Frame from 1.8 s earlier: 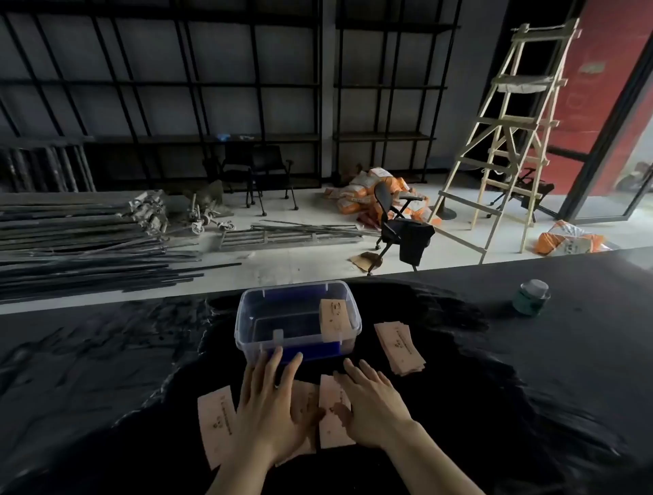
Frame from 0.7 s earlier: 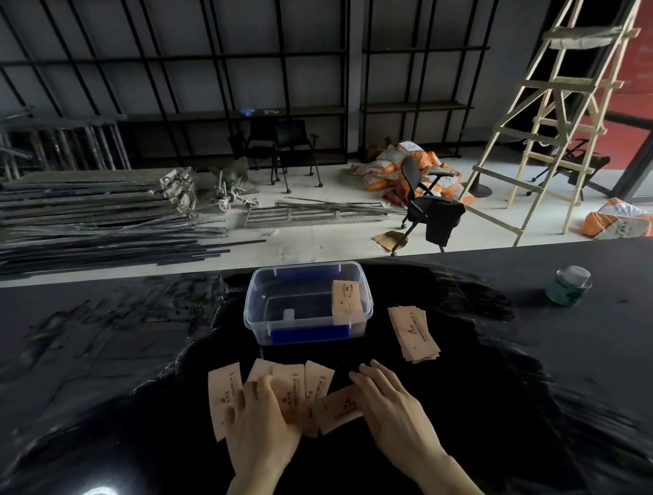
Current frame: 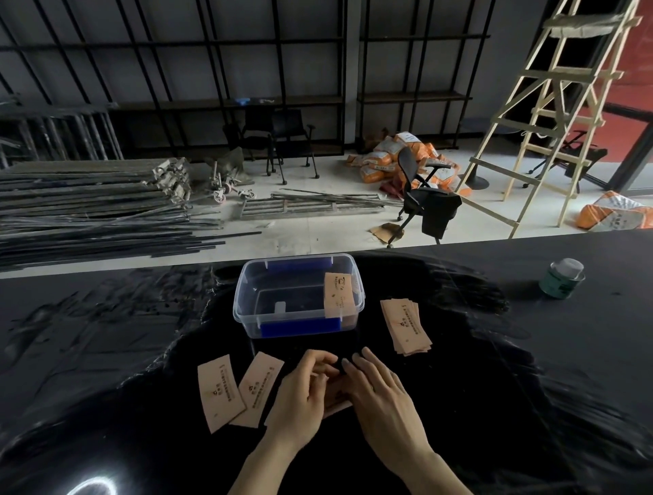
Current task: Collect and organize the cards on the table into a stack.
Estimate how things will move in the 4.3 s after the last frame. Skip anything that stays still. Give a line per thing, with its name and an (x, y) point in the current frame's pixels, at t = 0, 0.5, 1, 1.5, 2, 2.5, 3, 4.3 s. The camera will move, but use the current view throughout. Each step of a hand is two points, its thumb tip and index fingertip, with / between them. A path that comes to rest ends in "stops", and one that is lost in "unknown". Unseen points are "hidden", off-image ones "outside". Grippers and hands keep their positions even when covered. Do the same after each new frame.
stack of tan cards: (336, 396) (327, 396) (335, 384) (324, 392) (320, 389) (322, 382) (313, 385) (414, 311)
tan printed card: (219, 392) (219, 392) (219, 392) (213, 390) (238, 366) hidden hidden hidden
tan printed card: (256, 389) (256, 389) (256, 389) (256, 389) (256, 389) (256, 389) (244, 366) hidden
left hand: (324, 371)/(336, 360) (299, 403)/(304, 358) (317, 358)/(332, 360) (277, 373)/(272, 356) (235, 382)/(227, 351) (306, 369)/(318, 356) (253, 381)/(256, 350) (410, 318)/(402, 310)
right hand: (349, 402)/(345, 362) (352, 406)/(350, 367) (353, 400)/(356, 353) (346, 401)/(344, 358) (342, 393)/(339, 355) (332, 398)/(331, 352) (332, 389)/(331, 346) (423, 319)/(426, 308)

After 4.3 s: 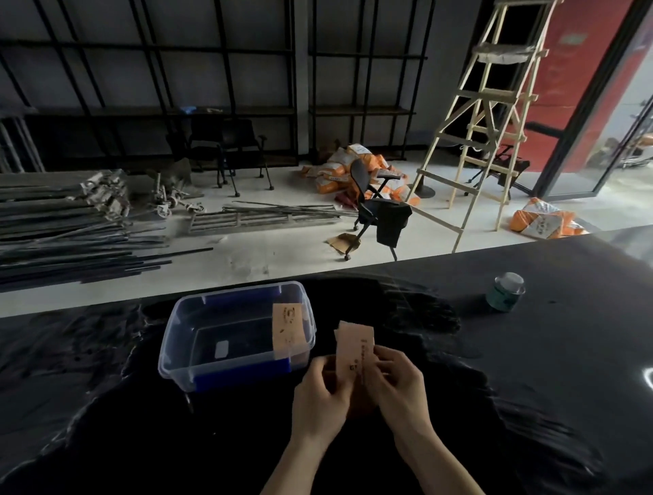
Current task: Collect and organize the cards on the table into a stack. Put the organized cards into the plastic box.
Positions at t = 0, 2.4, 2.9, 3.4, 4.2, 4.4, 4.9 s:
stack of tan cards: (355, 359) (246, 425) (233, 415) (230, 440) (212, 455) (214, 453) (206, 463)
left hand: (351, 369)/(343, 360) (219, 416)/(227, 406) (208, 416)/(231, 416) (207, 475)/(209, 418) (171, 433)/(190, 419) (170, 436)/(189, 425) (218, 482)/(217, 418)

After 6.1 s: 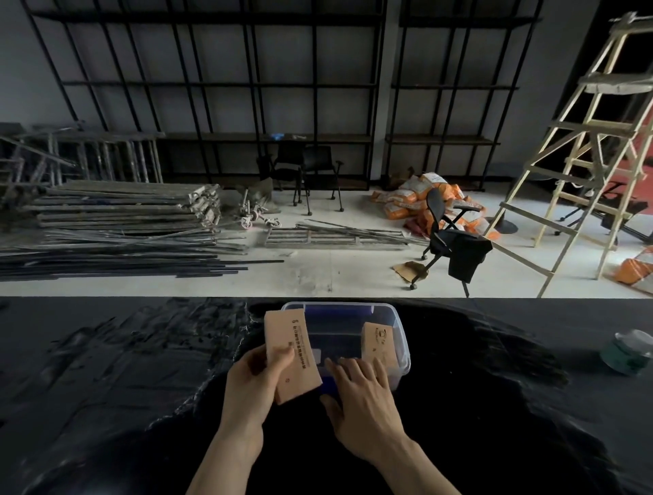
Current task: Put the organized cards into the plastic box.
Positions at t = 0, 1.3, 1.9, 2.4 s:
stack of tan cards: (292, 354) (348, 376) stops
clear plastic box with blue latches: (344, 344) (333, 377) stops
left hand: (291, 347)/(291, 346) (352, 373)/(315, 360) (350, 369)/(342, 381) (345, 355)/(326, 352)
right hand: (323, 393)/(327, 356) (417, 392)/(428, 360) (414, 392)/(428, 362) (419, 388)/(426, 361)

